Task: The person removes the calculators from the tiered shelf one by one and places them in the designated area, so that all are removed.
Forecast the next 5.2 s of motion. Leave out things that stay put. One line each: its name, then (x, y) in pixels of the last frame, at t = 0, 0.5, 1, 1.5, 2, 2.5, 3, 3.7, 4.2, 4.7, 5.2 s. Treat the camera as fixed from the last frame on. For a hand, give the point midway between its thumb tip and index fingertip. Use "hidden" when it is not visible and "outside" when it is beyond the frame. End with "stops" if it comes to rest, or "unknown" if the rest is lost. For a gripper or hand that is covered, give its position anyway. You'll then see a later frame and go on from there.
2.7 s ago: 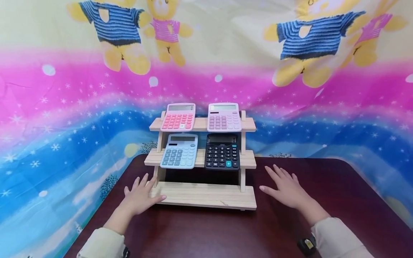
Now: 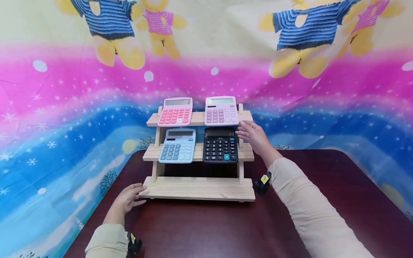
pale lilac calculator: (221, 111) (221, 111) (221, 111) (221, 110) (221, 111) (219, 112) (219, 114) (227, 119) (239, 123) (253, 127) (264, 133)
right hand: (244, 121) (244, 119) (239, 118) (239, 119) (237, 119) (236, 121) (237, 123) (247, 129) (261, 135) (275, 141) (287, 148)

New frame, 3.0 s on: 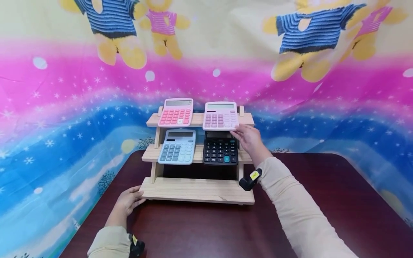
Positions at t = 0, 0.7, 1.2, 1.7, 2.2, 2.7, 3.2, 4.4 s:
pale lilac calculator: (220, 116) (229, 121) (241, 125) (254, 130) (265, 136) (275, 144) (279, 152) (275, 166)
right hand: (238, 125) (249, 131) (262, 138) (277, 145) (288, 152) (296, 161) (302, 169) (295, 178)

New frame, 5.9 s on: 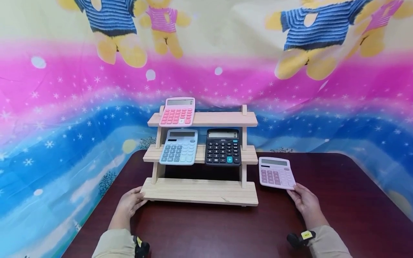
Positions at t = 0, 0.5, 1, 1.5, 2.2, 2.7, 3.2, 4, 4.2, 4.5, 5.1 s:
right hand: (297, 184) (297, 184) (300, 188) (304, 188) (301, 177) (295, 171) (279, 166) (256, 154) (250, 151) (245, 147) (230, 145)

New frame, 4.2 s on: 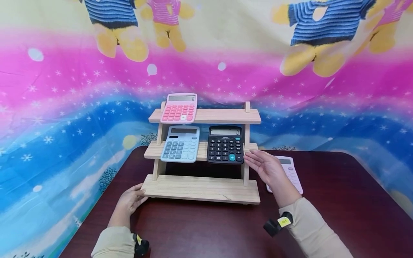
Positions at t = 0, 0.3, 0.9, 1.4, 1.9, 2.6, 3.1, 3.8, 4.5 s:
right hand: (253, 149) (248, 145) (233, 143) (222, 137) (213, 131) (200, 124) (197, 120) (194, 119) (192, 119)

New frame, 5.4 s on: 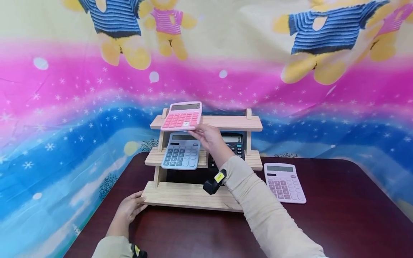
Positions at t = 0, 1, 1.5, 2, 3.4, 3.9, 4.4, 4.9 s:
pink calculator with bright pink keys: (182, 116) (207, 125) (220, 127) (233, 132) (274, 158) (285, 168) (296, 173) (304, 182)
right hand: (197, 124) (224, 135) (239, 139) (256, 146) (297, 177) (308, 187) (318, 192) (326, 201)

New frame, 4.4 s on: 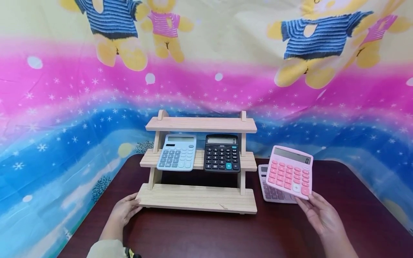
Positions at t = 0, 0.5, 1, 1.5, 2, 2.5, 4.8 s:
pink calculator with bright pink keys: (290, 172) (297, 181) (307, 186) (320, 188) (324, 187) (321, 189) (321, 190)
right hand: (310, 191) (318, 199) (331, 204) (345, 205) (349, 200) (346, 199) unknown

